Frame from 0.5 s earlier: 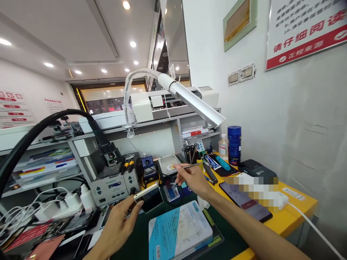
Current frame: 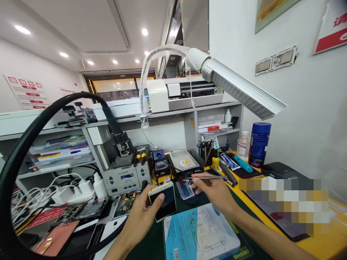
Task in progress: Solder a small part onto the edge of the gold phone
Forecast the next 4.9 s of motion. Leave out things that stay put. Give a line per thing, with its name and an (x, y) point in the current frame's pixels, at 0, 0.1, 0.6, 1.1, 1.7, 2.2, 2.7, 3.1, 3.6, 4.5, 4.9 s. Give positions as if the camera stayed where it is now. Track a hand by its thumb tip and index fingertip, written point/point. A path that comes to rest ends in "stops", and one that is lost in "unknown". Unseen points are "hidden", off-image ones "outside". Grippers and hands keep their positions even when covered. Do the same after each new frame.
gold smartphone: (164, 201) (164, 202) (164, 207) (157, 204) (158, 202) (159, 202) (159, 202) (158, 202) stops
metal tweezers: (205, 178) (204, 179) (202, 192) (184, 180) (183, 180) (183, 179) (182, 180) (182, 179) (184, 177) (182, 200) (182, 202)
left hand: (163, 192)/(165, 192) (165, 191)/(169, 186) (166, 205)/(172, 198) (158, 195)/(162, 188) (161, 193)/(166, 186) (161, 195)/(165, 186) (161, 195)/(165, 187) (162, 194)/(165, 190) (162, 193)/(166, 186) (161, 192)/(163, 190) (160, 193)/(161, 198)
right hand: (193, 177)/(192, 177) (193, 177)/(193, 179) (182, 191)/(175, 186) (174, 177)/(173, 176) (174, 177)/(174, 180) (174, 176)/(173, 180) (172, 177)/(173, 180) (173, 178)/(173, 179) (175, 173)/(174, 177) (169, 188)/(163, 188) (168, 190)/(164, 190)

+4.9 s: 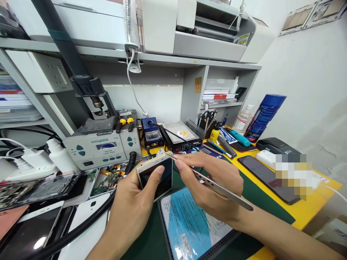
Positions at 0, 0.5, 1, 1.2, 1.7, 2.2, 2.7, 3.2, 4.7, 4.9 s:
metal tweezers: (210, 183) (214, 182) (211, 188) (210, 190) (212, 190) (210, 192) (206, 189) (223, 145) (180, 112) (177, 115)
left hand: (164, 168)/(164, 173) (165, 169)/(166, 162) (165, 169)/(164, 159) (165, 169)/(164, 160) (165, 169)/(166, 160) (165, 167)/(167, 160) (164, 165)/(167, 160) (163, 166)/(165, 162) (164, 169)/(167, 165) (164, 168)/(165, 166)
right hand: (180, 164)/(176, 165) (180, 163)/(173, 161) (180, 167)/(174, 165) (179, 167)/(172, 166) (180, 167)/(174, 169) (180, 170)/(171, 170) (178, 171)/(169, 173) (200, 143)/(193, 134) (151, 84)/(192, 119) (150, 85)/(187, 115)

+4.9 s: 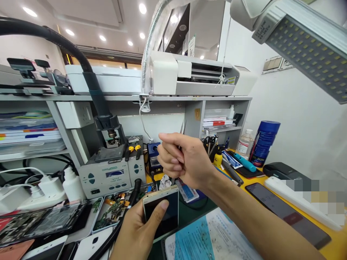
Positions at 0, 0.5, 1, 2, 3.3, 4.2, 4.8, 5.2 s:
metal tweezers: (179, 155) (176, 154) (173, 158) (173, 155) (169, 155) stops
left hand: (168, 199)/(169, 197) (167, 197)/(169, 194) (166, 198)/(170, 192) (166, 198)/(170, 191) (166, 195)/(170, 191) (167, 197)/(174, 190) stops
right hand: (159, 134)/(186, 155) (154, 136)/(177, 155) (152, 134)/(178, 158) (150, 142)/(176, 161) (165, 127)/(175, 157) (163, 128)/(175, 159) stops

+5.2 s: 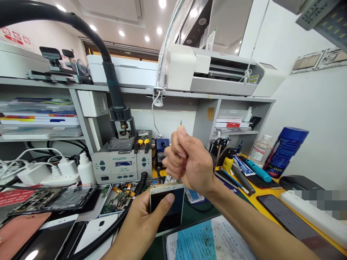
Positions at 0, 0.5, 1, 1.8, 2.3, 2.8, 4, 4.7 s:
left hand: (175, 193)/(180, 188) (177, 194)/(178, 188) (170, 194)/(171, 183) (175, 191)/(172, 185) (174, 192)/(173, 185) stops
right hand: (177, 125)/(185, 156) (182, 123)/(186, 155) stops

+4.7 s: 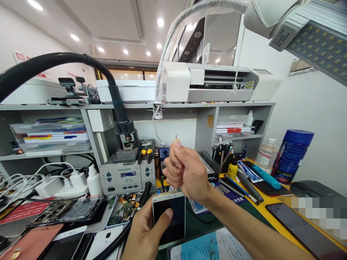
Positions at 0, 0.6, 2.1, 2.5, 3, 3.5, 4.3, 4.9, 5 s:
metal tweezers: (176, 164) (176, 164) (176, 164) (177, 163) (179, 162) (177, 176) (171, 187) (170, 190) (171, 189)
left hand: (175, 204)/(176, 193) (175, 204)/(175, 194) (176, 203)/(175, 193) (175, 202)/(175, 193) (173, 204)/(175, 196) (176, 217)/(178, 203) (170, 219)/(175, 205) stops

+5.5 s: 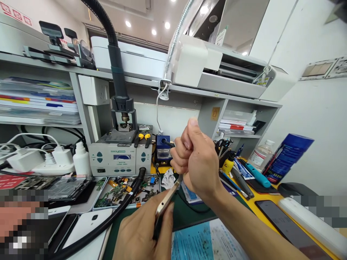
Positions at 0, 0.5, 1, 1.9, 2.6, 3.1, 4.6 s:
metal tweezers: (181, 176) (189, 149) (185, 150) (183, 152) stops
left hand: (168, 209)/(175, 192) (167, 205)/(169, 195) (167, 206)/(168, 198) (169, 208)/(173, 197) (168, 206)/(171, 196) (169, 207)/(174, 202) (168, 203)/(170, 197)
right hand: (194, 110)/(195, 148) (190, 113)/(198, 148) (184, 116)/(193, 152) (177, 118)/(191, 158) (179, 119)/(193, 156) stops

